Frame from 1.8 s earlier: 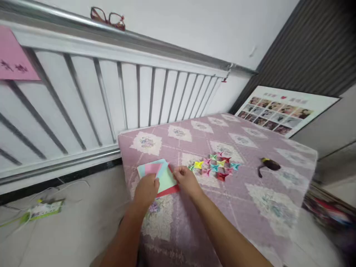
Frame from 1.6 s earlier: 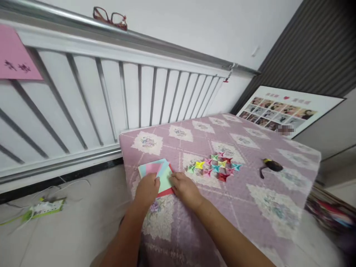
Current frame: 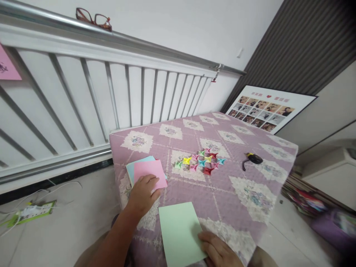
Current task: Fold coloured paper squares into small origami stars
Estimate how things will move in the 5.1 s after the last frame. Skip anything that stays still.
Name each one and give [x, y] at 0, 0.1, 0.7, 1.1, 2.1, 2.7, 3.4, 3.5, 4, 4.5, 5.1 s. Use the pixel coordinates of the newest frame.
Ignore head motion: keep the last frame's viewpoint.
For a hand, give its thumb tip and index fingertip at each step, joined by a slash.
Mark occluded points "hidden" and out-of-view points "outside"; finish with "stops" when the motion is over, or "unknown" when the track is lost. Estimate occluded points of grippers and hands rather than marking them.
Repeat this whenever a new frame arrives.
light green paper square: [181, 234] [183, 242] [192, 263] outside [191, 264] [189, 263] [188, 261] [187, 261] [187, 260] [192, 259] [192, 259]
left hand: [158, 188]/[159, 179] [160, 195]/[164, 189] outside outside outside outside outside outside outside/[160, 265] outside outside
right hand: [205, 250]/[198, 244] [207, 259]/[201, 255] outside outside [211, 263]/outside [207, 261]/outside [203, 254]/[210, 263] [203, 254]/[210, 263] [203, 254]/[213, 265] [208, 251]/[212, 257] outside

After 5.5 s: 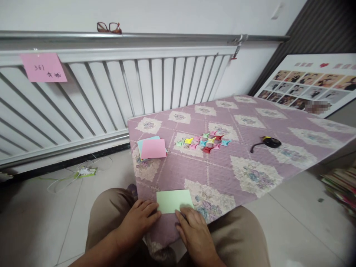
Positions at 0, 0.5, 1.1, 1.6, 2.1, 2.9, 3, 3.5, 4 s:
light green paper square: [174, 201] [174, 202] [173, 201] [165, 210] [171, 214] [171, 206] stops
left hand: [154, 219]/[161, 214] [153, 218]/[159, 214] [156, 211]/[160, 207] [161, 244]/[164, 238] [161, 221]/[166, 221] [162, 211]/[160, 217] stops
right hand: [180, 222]/[175, 212] [192, 215]/[190, 210] [171, 212]/[171, 213] [177, 220]/[171, 218] [187, 226]/[179, 224] [182, 212]/[181, 216] [181, 210]/[181, 217] stops

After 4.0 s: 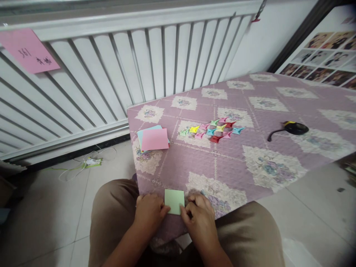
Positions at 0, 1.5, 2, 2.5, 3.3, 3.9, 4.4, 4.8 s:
left hand: [166, 205]/[162, 210] [174, 217]/[174, 215] [163, 220]/[168, 214] [161, 219]/[165, 215] [156, 213]/[160, 214] [164, 220]/[168, 221] [157, 218]/[163, 217] [158, 213]/[157, 216]
right hand: [183, 204]/[187, 215] [186, 222]/[178, 213] [182, 224]/[178, 214] [187, 224]/[181, 215] [181, 208]/[182, 205] [182, 221]/[178, 218] [179, 219]/[175, 220] [177, 215]/[178, 221]

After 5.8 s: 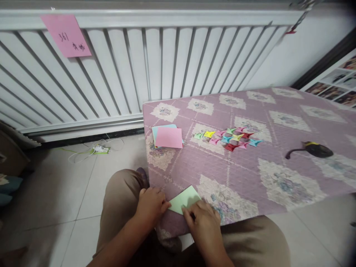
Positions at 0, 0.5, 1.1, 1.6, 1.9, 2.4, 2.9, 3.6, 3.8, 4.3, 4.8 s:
light green paper square: [184, 200] [184, 200] [184, 200] [189, 202] [190, 202] [187, 202] [186, 203] [187, 207] [183, 212] [187, 196] [187, 199]
left hand: [169, 202]/[164, 203] [169, 202]/[163, 202] [167, 202]/[165, 199] [172, 217]/[181, 215] [170, 217]/[180, 214] [158, 215]/[168, 208] [157, 206]/[162, 209] [172, 210]/[175, 208] [173, 205]/[182, 204] [180, 225]/[186, 210] [180, 209]/[183, 208]
right hand: [186, 208]/[189, 217] [186, 207]/[189, 217] [186, 207]/[190, 216] [191, 216]/[187, 211] [182, 227]/[177, 216] [184, 228]/[183, 217] [190, 226]/[189, 219] [189, 222]/[188, 218] [188, 218]/[186, 223] [191, 200]/[189, 198] [195, 203]/[200, 185]

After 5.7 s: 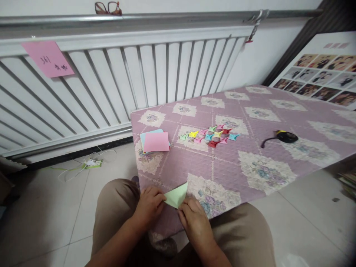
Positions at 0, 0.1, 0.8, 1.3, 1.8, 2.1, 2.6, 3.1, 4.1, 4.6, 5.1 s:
left hand: [162, 201]/[166, 200] [163, 199]/[165, 199] [164, 195]/[161, 197] [166, 195]/[161, 197] [166, 195]/[160, 196] [167, 195]/[160, 194] [164, 195]/[158, 193] [173, 207]/[177, 200] [165, 229]/[165, 200] [184, 239]/[183, 210] [182, 236]/[183, 205]
right hand: [180, 208]/[179, 211] [181, 207]/[180, 211] [180, 202]/[183, 210] [180, 201]/[184, 210] [180, 202]/[183, 207] [179, 203]/[180, 204] [179, 207]/[175, 200] [180, 208]/[177, 202] [189, 218]/[180, 210] [189, 217]/[179, 209] [188, 218]/[183, 207]

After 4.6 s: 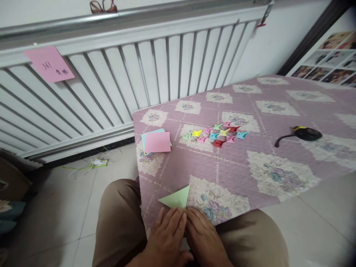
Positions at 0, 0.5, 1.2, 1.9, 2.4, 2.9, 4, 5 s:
light green paper square: [177, 198] [178, 198] [178, 198] [175, 204] [173, 216] [157, 216] [168, 216] [188, 217]
left hand: [184, 247]/[184, 216] [183, 242]/[184, 210] [182, 239]/[185, 210] [185, 246]/[183, 216] [167, 221]/[163, 198] unknown
right hand: [190, 224]/[180, 214] [189, 224]/[184, 212] [192, 193]/[190, 179] [181, 206]/[181, 198] [179, 216]/[179, 215] [170, 214]/[164, 200] [192, 238]/[178, 227] [205, 241]/[199, 241]

